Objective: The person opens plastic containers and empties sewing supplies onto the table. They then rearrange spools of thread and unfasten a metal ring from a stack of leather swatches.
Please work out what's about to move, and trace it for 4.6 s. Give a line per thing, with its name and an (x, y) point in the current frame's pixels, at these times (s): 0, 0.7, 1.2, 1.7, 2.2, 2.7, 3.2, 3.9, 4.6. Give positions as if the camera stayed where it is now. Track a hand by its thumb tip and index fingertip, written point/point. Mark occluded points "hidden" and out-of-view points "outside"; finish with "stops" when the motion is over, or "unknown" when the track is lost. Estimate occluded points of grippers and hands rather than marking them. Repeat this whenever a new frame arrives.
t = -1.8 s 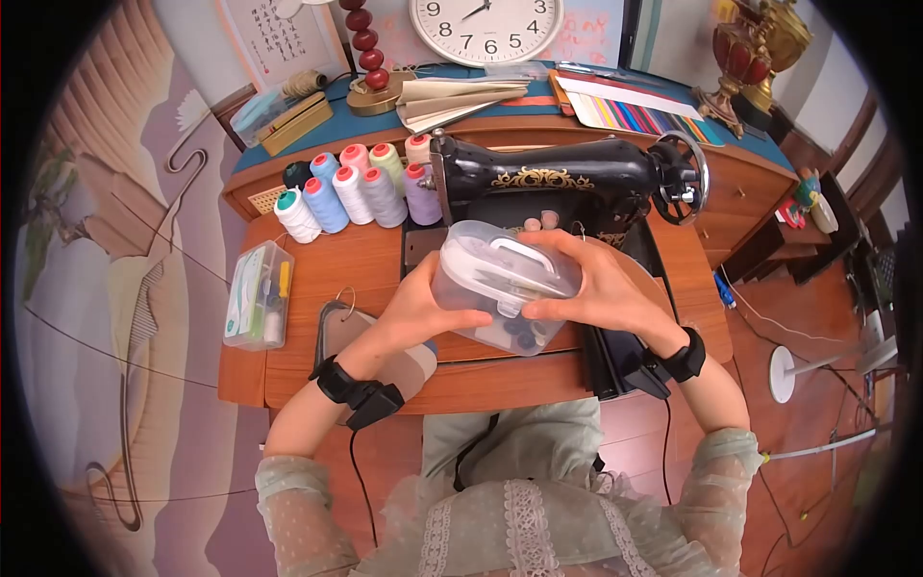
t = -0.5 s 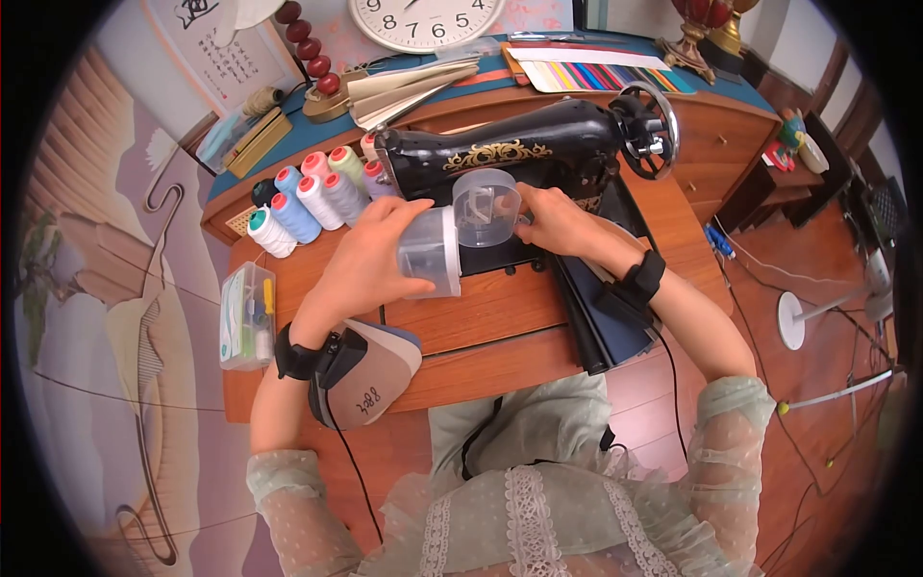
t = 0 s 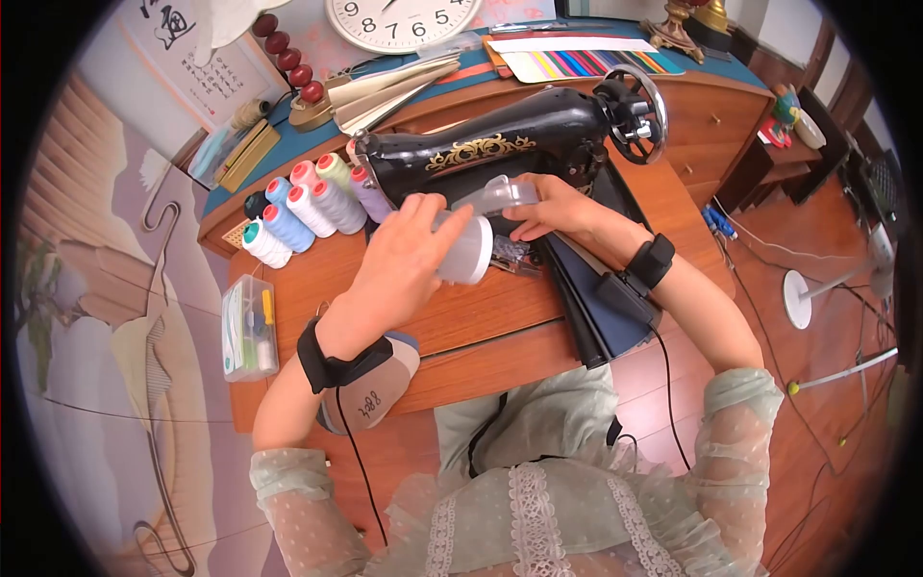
oval clear plastic container with hinged lid: (461, 242) (440, 251) (438, 247) (448, 262) (425, 237) (446, 247) (435, 248) (433, 265) (494, 277)
white oval inner tray: (476, 251) hidden hidden (465, 273) (445, 235) (467, 247) (480, 240) (538, 239) (502, 277)
left hand: (436, 268)/(465, 208) (473, 301)/(495, 269) (459, 309)/(492, 281) (415, 294)/(457, 239) (411, 279)/(427, 199) (430, 284)/(460, 209) (409, 285)/(445, 212) (410, 309)/(401, 209) (497, 325)/(465, 219)
right hand: (505, 213)/(505, 199) (531, 226)/(494, 204) (534, 227)/(501, 204) (535, 214)/(518, 189) (500, 264)/(497, 245) (482, 255)/(471, 239) (496, 243)/(492, 237) (554, 240)/(534, 218) (503, 263)/(506, 248)

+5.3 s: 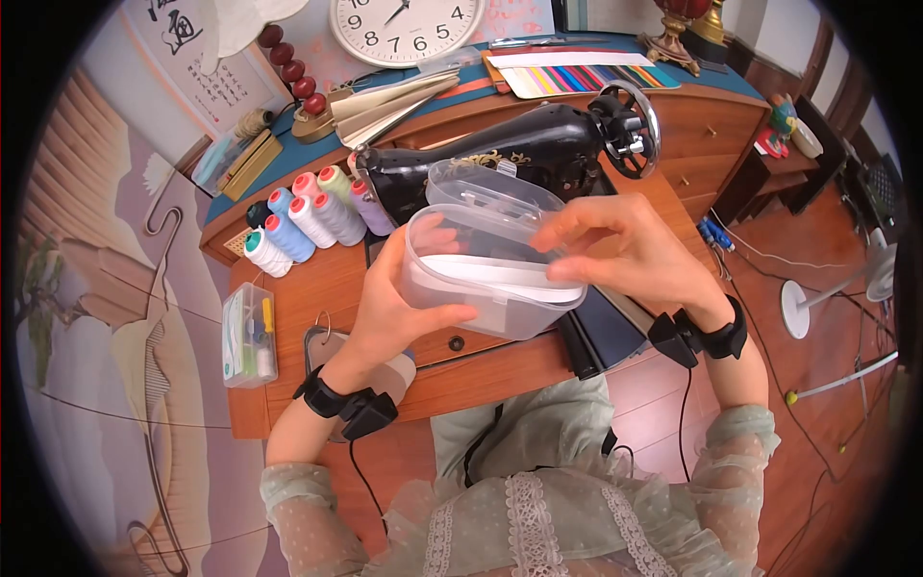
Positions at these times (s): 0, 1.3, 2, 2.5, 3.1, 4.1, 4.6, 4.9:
oval clear plastic container with hinged lid: (490, 271) (529, 297) (669, 232) (658, 199) (637, 186) stops
white oval inner tray: (498, 277) (573, 245) (719, 224) (690, 186) (669, 172) (676, 244) (689, 219) (684, 170)
left hand: (475, 318)/(439, 216) (510, 333)/(485, 235) (620, 293)/(598, 204) (519, 315)/(527, 278) (490, 322)/(501, 289) (473, 326)/(481, 297) (468, 328)/(480, 297) (477, 329)/(491, 301)
right hand: (553, 269)/(544, 247) (622, 224)/(593, 236) (754, 243)/(743, 229) (719, 193)/(711, 190) (682, 174)/(678, 179) (704, 230)/(694, 233) (720, 213)/(705, 209) (699, 166)/(701, 170)

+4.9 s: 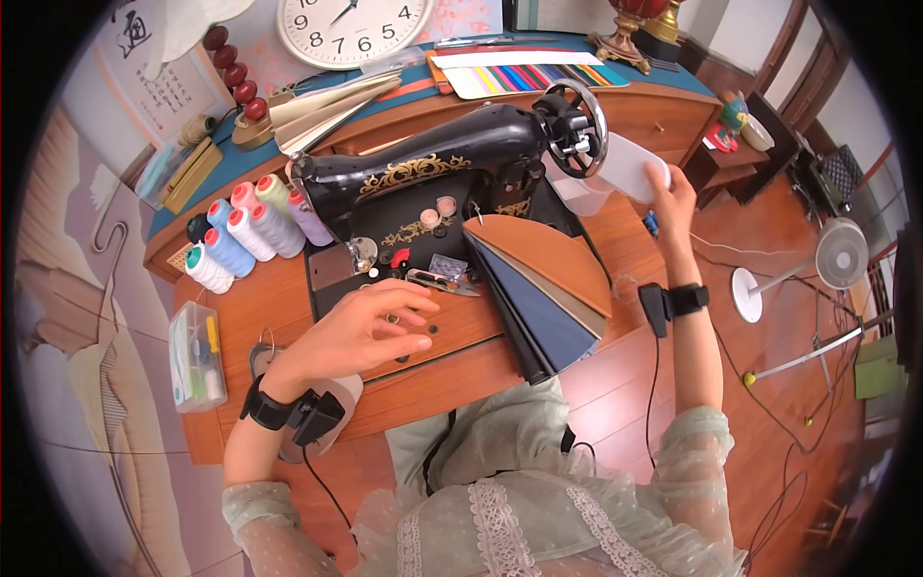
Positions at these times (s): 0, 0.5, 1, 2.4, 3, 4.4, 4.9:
white oval inner tray: (632, 167) (606, 170) (599, 174) hidden hidden hidden hidden
white thread spool with green core: (208, 268) (208, 268) (203, 276) (189, 271) stops
light blue thread spool: (229, 252) (229, 252) (219, 258) (198, 329) stops
pale green thread spool: (274, 193) (274, 193) (274, 193) (271, 200) (283, 236) (261, 268) (261, 268)
beige thread spool: hidden (293, 174) (293, 174) (293, 174) (293, 174) (284, 214) (282, 219)
light blue thread spool: (221, 215) (221, 215) (221, 215) (221, 215) (221, 215) (221, 215) (236, 228)
left hand: (421, 342)/(433, 312) (328, 323)/(332, 282) (208, 243)/(204, 238) (270, 217)/(270, 194) (290, 265)/(285, 241) (265, 224)/(264, 219) (229, 223)/(228, 212)
right hand: (647, 163)/(649, 167) (620, 157)/(624, 154) (623, 150)/(610, 147) (506, 277)/(504, 272) (511, 285)/(511, 283) (512, 298)/(511, 292) (511, 305)/(510, 300)

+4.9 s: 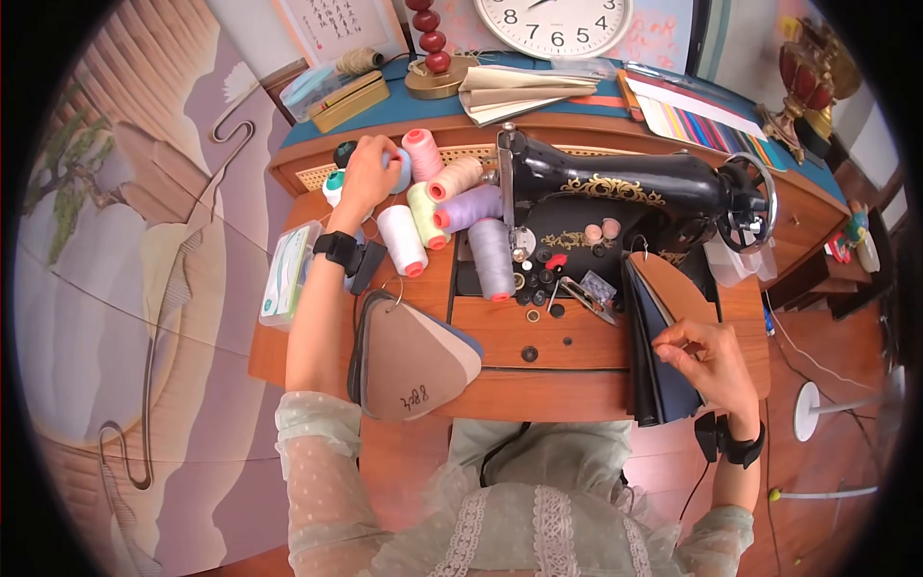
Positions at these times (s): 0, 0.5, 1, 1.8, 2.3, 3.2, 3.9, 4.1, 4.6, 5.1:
rectangular clear plastic box with labeled lid: (288, 274) (288, 274) (288, 274) (298, 280) (294, 285) (359, 309) (553, 335) (579, 326) (569, 346) (527, 409)
white thread spool with green core: (337, 188) (351, 197) (358, 194) (361, 207) stops
light blue thread spool: (397, 169) (394, 187) stops
yellow sewing tool: hidden hidden hidden (327, 263) (323, 269) (398, 277) (619, 321) (655, 314) (649, 329) (605, 383)
round green needle case: hidden hidden hidden hidden hidden hidden (543, 368) (588, 371) (593, 395) (555, 458)
small dark blue thread spool: hidden hidden hidden hidden hidden (363, 272) (590, 333) (633, 327) (625, 344) (582, 402)
small pink thread spool: hidden hidden hidden hidden hidden hidden (554, 291) (588, 288) (580, 312) (534, 377)
small lavender thread spool: hidden hidden hidden hidden hidden hidden (569, 343) (612, 340) (611, 360) (569, 421)
round white tape measure: hidden hidden hidden hidden hidden hidden (585, 301) (622, 294) (614, 312) (568, 374)
small translucent white case: hidden hidden hidden hidden hidden (359, 337) (578, 391) (630, 388) (639, 403) (601, 460)
left hand: (391, 162)/(392, 150) (334, 169)/(320, 172) (361, 185)/(343, 162) (313, 260)/(294, 234) (301, 266)/(276, 235) (354, 277)/(327, 200) (490, 262)/(519, 244) (485, 225)/(518, 231) (473, 302)/(468, 230) (417, 385)/(437, 347)
right hand: (662, 350)/(662, 345) (660, 351)/(658, 344) (652, 353)/(651, 346) (653, 351)/(651, 345) (649, 355)/(648, 347) (562, 395)/(557, 363) (603, 347)/(597, 323) (663, 331)/(642, 308) (668, 342)/(642, 324) (620, 402)/(589, 383)

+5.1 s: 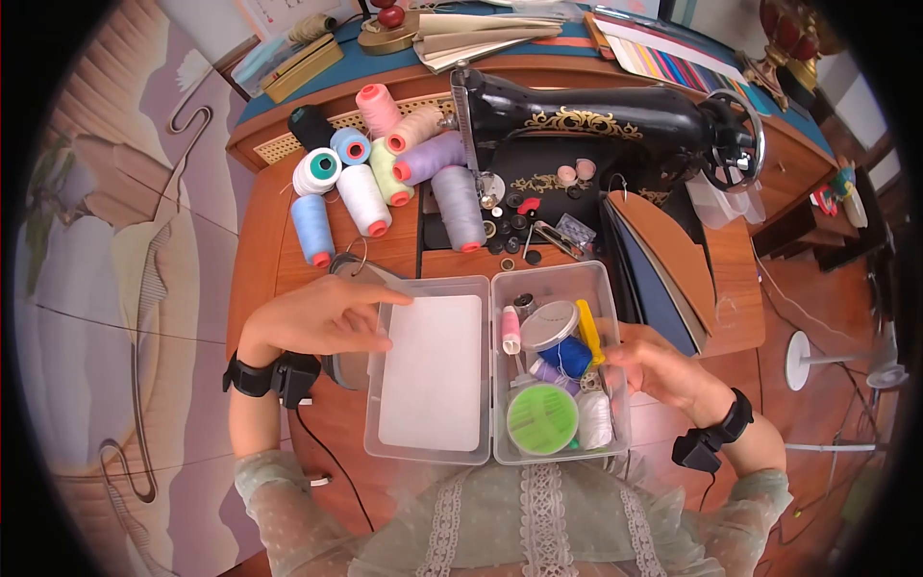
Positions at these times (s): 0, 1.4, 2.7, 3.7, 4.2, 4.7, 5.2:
rectangular clear plastic box with labeled lid: (505, 366) (467, 315) (430, 350) (378, 293) (419, 248) (447, 228) (464, 206)
yellow sewing tool: (590, 332) (566, 301) (506, 324) hidden hidden (407, 255) (395, 242)
round green needle case: (542, 418) (499, 368) (460, 388) (427, 290) hidden hidden hidden
small dark blue thread spool: (567, 355) (537, 318) (480, 338) (417, 288) (386, 262) (405, 256) (424, 251)
small pink thread spool: (511, 330) (493, 283) (432, 312) (392, 250) hidden hidden hidden
small lavender thread spool: (554, 376) (520, 336) hidden hidden hidden hidden hidden
round white tape measure: (548, 325) (529, 287) (470, 309) hidden hidden hidden hidden
small translucent white case: (593, 418) (544, 387) (512, 397) (448, 342) hidden hidden hidden
left hand: (385, 350)/(403, 306) (363, 270)/(392, 212) (342, 281)/(338, 233) (314, 214)/(304, 163) (363, 179)/(361, 129) (398, 164)/(401, 111) (424, 139)/(429, 94)
right hand: (609, 352)/(573, 333) (570, 331)/(549, 315) (524, 337)/(499, 352) (462, 308)/(447, 304) (487, 302)/(456, 292) (499, 299)/(472, 282) (515, 279)/(487, 295)

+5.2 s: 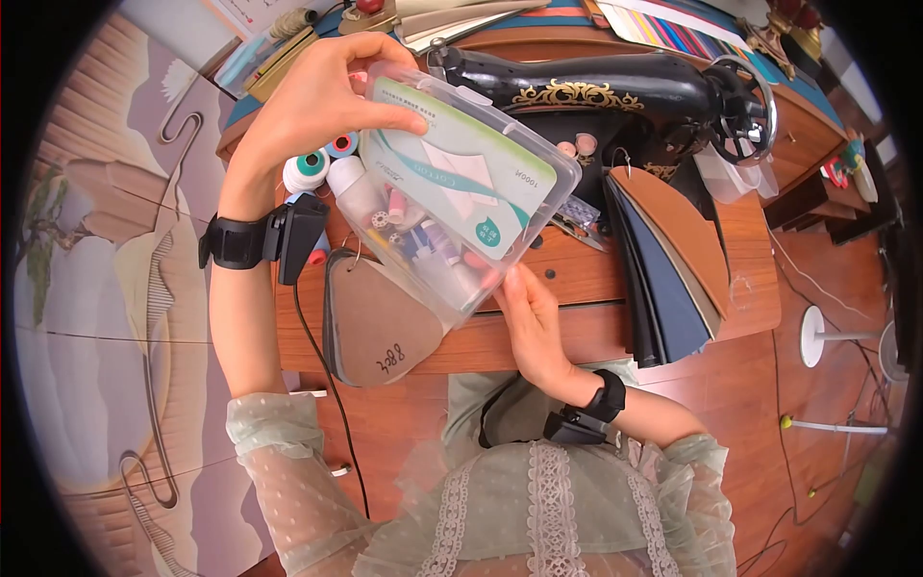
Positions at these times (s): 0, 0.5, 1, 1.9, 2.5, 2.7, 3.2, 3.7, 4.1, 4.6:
rectangular clear plastic box with labeled lid: (450, 195) (453, 194) (445, 195) (397, 220) (304, 322) (290, 315) (253, 339) (255, 310) (267, 293) (274, 286)
yellow sewing tool: (381, 238) (384, 241) (386, 247) (421, 295) (403, 297) (403, 297) (403, 297) (403, 297) (412, 294) (432, 292)
left hand: (401, 127)/(402, 78) (411, 114)/(416, 69) (402, 104)/(404, 60) (303, 158)/(286, 112) (181, 344)/(157, 316) (163, 345)/(168, 332) (170, 356)/(165, 342) (194, 326)/(191, 315) (213, 291)/(214, 276) (236, 275)/(236, 270)
right hand: (512, 269)/(483, 287) (515, 268)/(475, 259) (519, 254)/(471, 261) (485, 274)/(466, 288) (401, 369)/(382, 364) (374, 379)/(358, 377) (414, 350)/(391, 333) (469, 321)/(455, 309) (483, 317)/(472, 304) (498, 306)/(485, 292)

